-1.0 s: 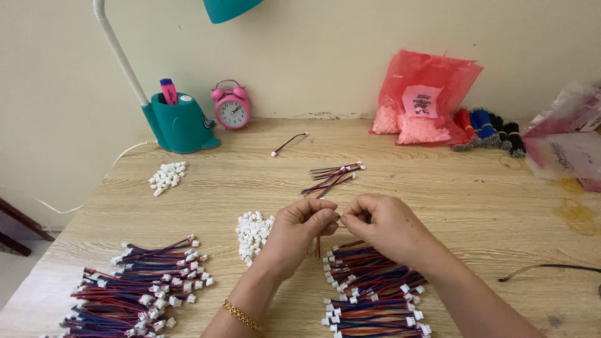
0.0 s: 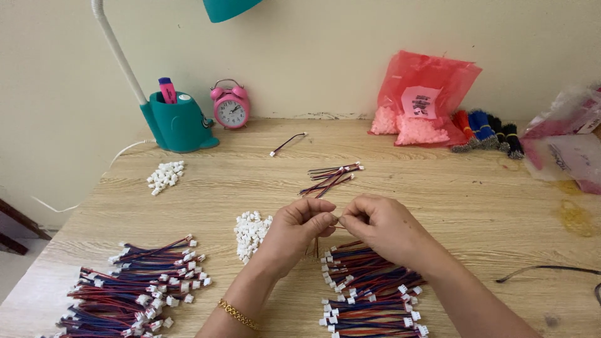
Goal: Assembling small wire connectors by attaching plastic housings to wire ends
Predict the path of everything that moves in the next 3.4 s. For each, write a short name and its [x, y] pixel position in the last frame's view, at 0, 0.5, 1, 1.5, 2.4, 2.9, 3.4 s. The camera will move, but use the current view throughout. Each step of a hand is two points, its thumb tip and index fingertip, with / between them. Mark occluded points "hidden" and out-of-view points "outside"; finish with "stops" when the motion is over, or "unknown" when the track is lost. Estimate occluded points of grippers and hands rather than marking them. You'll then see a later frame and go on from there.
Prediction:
red and dark connector wires: [316, 242] [317, 244] [317, 244] [318, 248] [332, 213] stops
left hand: [332, 215]/[333, 207] [333, 214]/[334, 207] [327, 210]/[332, 215] [331, 213]/[335, 220] [326, 206]/[331, 208] [321, 204]/[322, 198] [324, 208]/[326, 198]
right hand: [344, 220]/[346, 226] [344, 216]/[344, 222] [340, 215]/[345, 225] [342, 217]/[346, 224] [338, 217]/[342, 214] stops

